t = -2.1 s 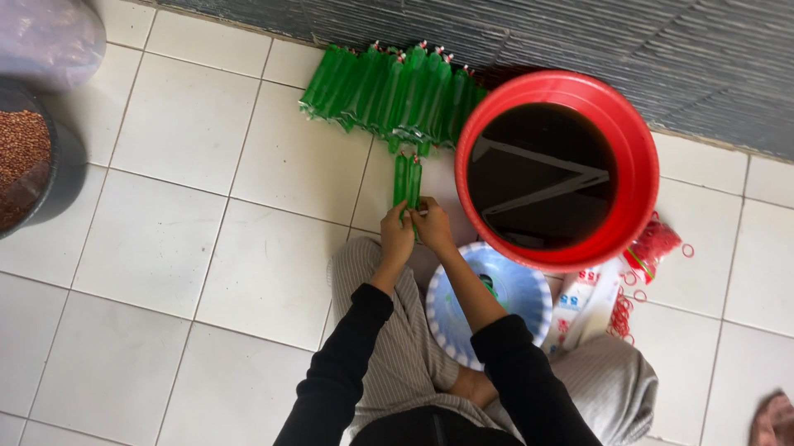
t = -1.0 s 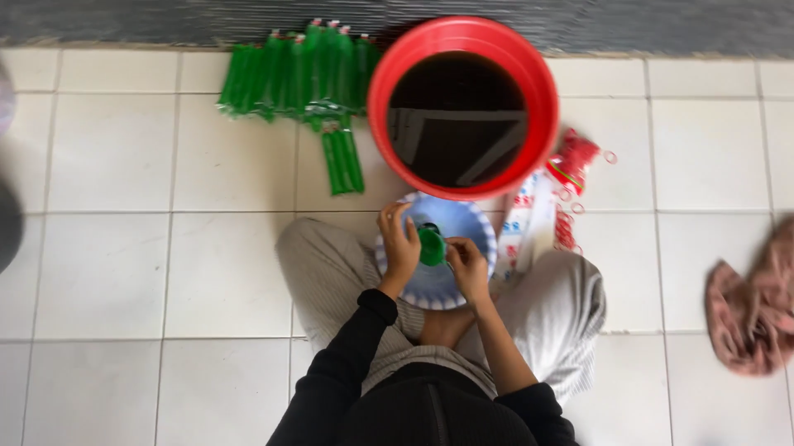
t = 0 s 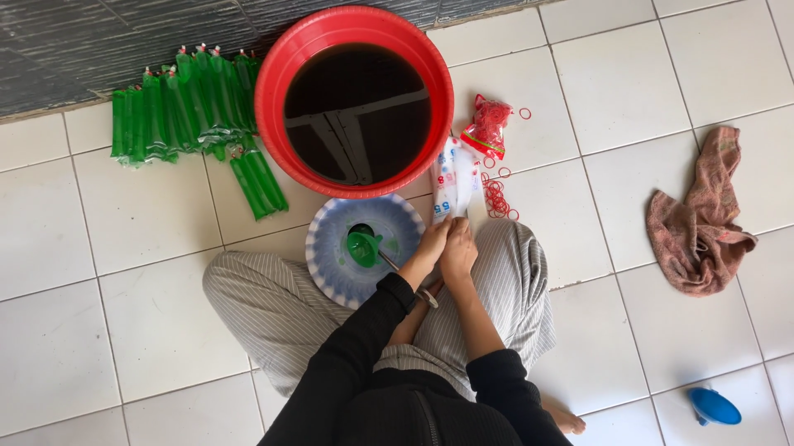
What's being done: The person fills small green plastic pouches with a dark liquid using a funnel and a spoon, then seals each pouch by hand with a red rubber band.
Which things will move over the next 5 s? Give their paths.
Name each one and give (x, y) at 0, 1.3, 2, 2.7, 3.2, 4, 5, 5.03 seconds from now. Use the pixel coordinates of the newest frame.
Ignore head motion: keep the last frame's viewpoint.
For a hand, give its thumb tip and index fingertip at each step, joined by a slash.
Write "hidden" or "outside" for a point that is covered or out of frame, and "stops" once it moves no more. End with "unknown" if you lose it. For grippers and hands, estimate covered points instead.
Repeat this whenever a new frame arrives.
green plastic funnel: (362, 248) (362, 248) (392, 225) (386, 239) (377, 249) (366, 239) (272, 254) (270, 256)
metal ladle spoon: (397, 268) (397, 268) (397, 268) (397, 268) (397, 268) (397, 268) (374, 251) (372, 252)
slim plastic pouch: (460, 202) (323, 242) (315, 262) (331, 267) (332, 267) (339, 271) hidden hidden
left hand: (457, 212)/(459, 224) (322, 229)/(326, 228) (323, 257)/(313, 246) (341, 261)/(329, 251) (342, 264)/(332, 256) (353, 266)/(320, 236) (276, 261)/(241, 250) (275, 261)/(237, 251)
right hand: (450, 228)/(455, 228) (435, 229)/(463, 216) (402, 230)/(404, 223) (398, 237)/(392, 237) (390, 244)/(390, 244) (394, 232)/(394, 231) (392, 269)/(398, 260) (392, 269)/(399, 261)

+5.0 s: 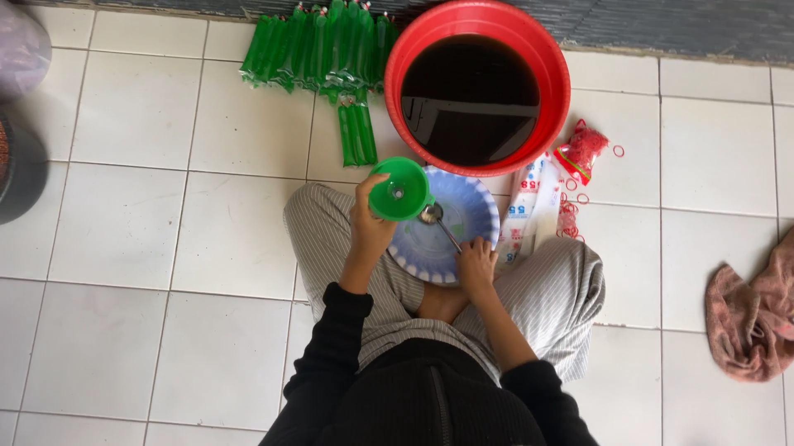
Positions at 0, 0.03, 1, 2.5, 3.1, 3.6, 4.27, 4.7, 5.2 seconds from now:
green plastic funnel: (399, 190) (397, 190) (443, 168) (460, 173) (451, 165) (444, 161) (443, 183) (463, 181) (475, 156)
metal ladle spoon: (448, 233) (446, 233) (492, 129) (490, 188) (533, 140) (482, 154) (494, 154) (500, 182) (511, 166)
left hand: (400, 197)/(384, 173) (400, 197)/(381, 173) (437, 194)/(435, 155) (455, 178)/(446, 132) (448, 174)/(439, 130) (440, 180)/(433, 136) (438, 197)/(433, 151) (454, 185)/(447, 135) (469, 162)/(459, 104)
right hand: (457, 256)/(464, 250) (458, 256)/(465, 251) (514, 153)/(511, 147) (528, 241)/(511, 210) (540, 194)/(544, 166) (503, 179)/(500, 169) (525, 162)/(519, 161) (543, 195)/(533, 184) (568, 205)/(550, 189)

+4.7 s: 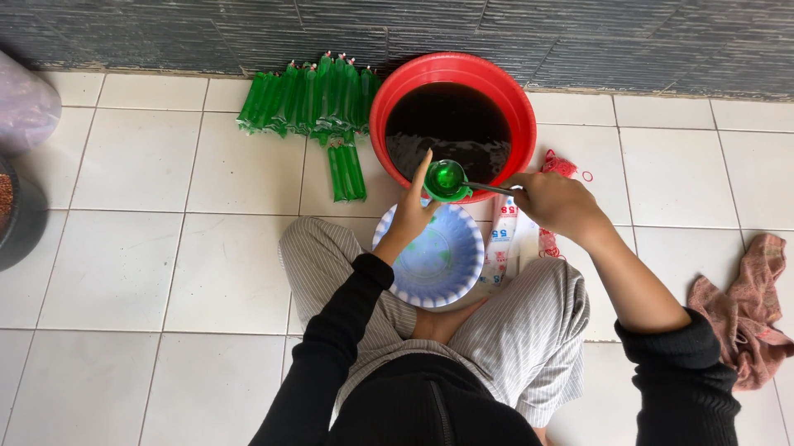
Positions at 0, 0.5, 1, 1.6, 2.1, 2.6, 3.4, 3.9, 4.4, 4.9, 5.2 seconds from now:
green plastic funnel: (447, 187) (454, 157) (444, 152) (434, 150) (430, 158) (429, 179) (446, 131) (436, 150) (428, 171) (433, 189) (436, 185)
metal ladle spoon: (480, 186) (487, 168) (490, 162) (487, 164) (476, 173) (480, 156) (515, 110) (480, 167) (482, 168) (474, 170) (472, 172)
slim plastic pouch: hidden (437, 198) (433, 195) (426, 188) (420, 194) (425, 187) (433, 176) (423, 188) (424, 201) (425, 213) (425, 219)
left hand: (440, 197)/(429, 150) (452, 172)/(438, 118) (448, 172)/(427, 108) (441, 173)/(415, 109) (434, 177)/(417, 122) (426, 193)/(417, 146) (449, 157)/(429, 89) (437, 170)/(422, 113) (428, 189)/(416, 139) (432, 203)/(418, 156) (438, 199)/(418, 149)
right hand: (519, 195)/(511, 188) (543, 200)/(525, 188) (550, 205)/(532, 184) (511, 188)/(506, 181) (498, 190)/(493, 185) (516, 175)/(509, 170) (554, 164)/(549, 152) (502, 194)/(493, 183) (502, 181)/(497, 179) (511, 183)/(502, 178) (516, 193)/(505, 184)

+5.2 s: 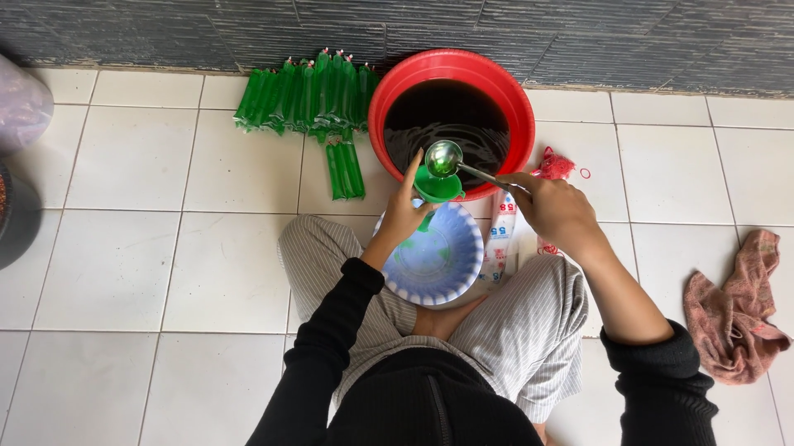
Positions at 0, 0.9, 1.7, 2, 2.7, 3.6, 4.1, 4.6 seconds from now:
green plastic funnel: (438, 185) (431, 186) (420, 202) (420, 216) (428, 232) (431, 241) stops
metal ladle spoon: (475, 172) (477, 160) (484, 182) (462, 234) (458, 276) stops
slim plastic pouch: (427, 219) hidden hidden hidden hidden (431, 231) (440, 230) (451, 230)
left hand: (439, 199)/(420, 149) (431, 197)/(416, 156) (416, 210)/(400, 174) (415, 217)/(398, 181) (422, 236)/(403, 201) (432, 224)/(434, 185) (439, 217)/(443, 208) (467, 216)/(461, 218)
right hand: (519, 192)/(507, 183) (508, 178)/(499, 169) (500, 228)/(496, 202) (475, 261)/(479, 255) (449, 230)/(450, 227) (431, 235)/(433, 223) (447, 217)/(452, 214) (502, 192)/(495, 182)

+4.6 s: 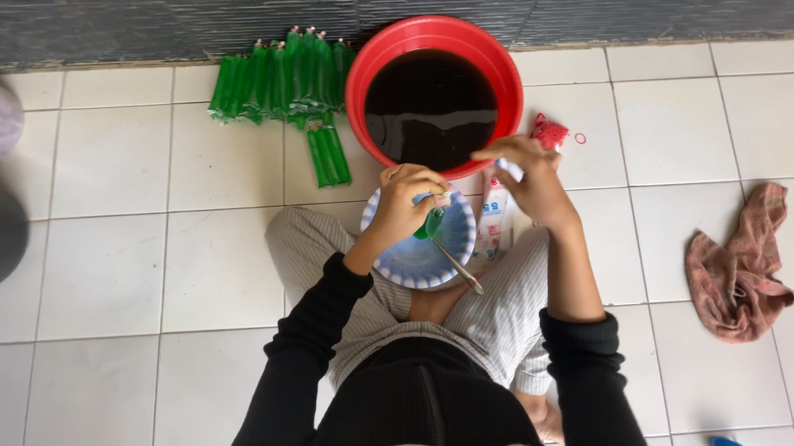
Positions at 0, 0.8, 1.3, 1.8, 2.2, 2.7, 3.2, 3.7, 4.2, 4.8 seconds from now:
slim plastic pouch: (435, 217) (473, 195) (435, 215) (417, 234) (512, 182) (409, 124) (539, 157) (486, 173) (484, 165) (413, 189)
red rubber band: hidden hidden (448, 193) (435, 212) (559, 193) (551, 156) (508, 156) (466, 156) (449, 159) (427, 180)
left hand: (451, 200)/(444, 203) (492, 191)/(488, 198) (442, 202)/(437, 206) (420, 217)/(413, 220) (516, 184)/(514, 179) (541, 168)/(535, 171) (520, 176)/(514, 177) (473, 147)/(475, 143) (451, 147)/(455, 146) (429, 167)/(421, 161)
right hand: (486, 172)/(477, 162) (530, 192)/(532, 195) (448, 195)/(449, 195) (467, 191)/(462, 199) (610, 226)/(603, 231) (613, 186)/(582, 205) (556, 186)/(531, 197) (468, 182)/(455, 174) (443, 174)/(432, 164) (424, 195)/(434, 202)

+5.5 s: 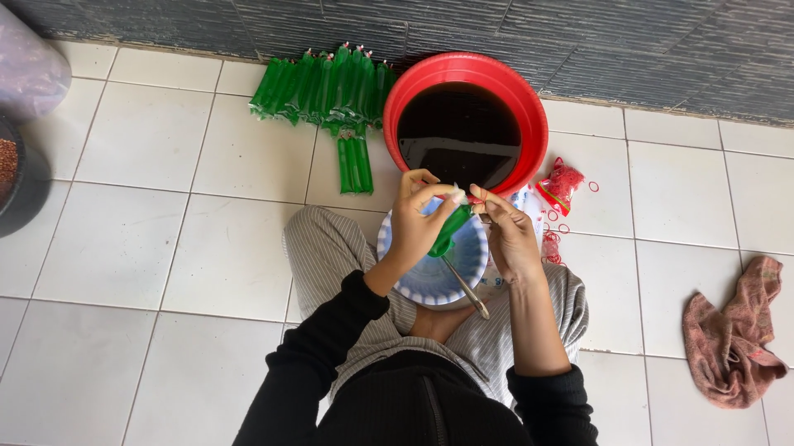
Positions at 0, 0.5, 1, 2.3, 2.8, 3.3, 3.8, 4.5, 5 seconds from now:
slim plastic pouch: (450, 228) (450, 214) (470, 211) (473, 248) (458, 227) (457, 231) (454, 231) (439, 243) (427, 213)
red rubber band: (473, 201) (460, 209) (474, 209) (495, 222) (480, 212) (476, 203) (472, 193) (459, 224) (443, 172)
left hand: (459, 194)/(454, 191) (466, 190)/(463, 202) (469, 210)/(467, 196) (475, 213)/(478, 227) (463, 198)/(465, 211) (471, 190)/(480, 201) (470, 190)/(455, 179) (467, 210)/(460, 187) (425, 238)/(428, 223)
right hand: (486, 202)/(474, 188) (450, 212)/(448, 205) (487, 209)/(485, 209) (513, 217)/(531, 210) (503, 203)/(521, 198) (508, 203)/(510, 184) (493, 209)/(504, 180) (473, 223)/(469, 209) (452, 165)/(450, 169)

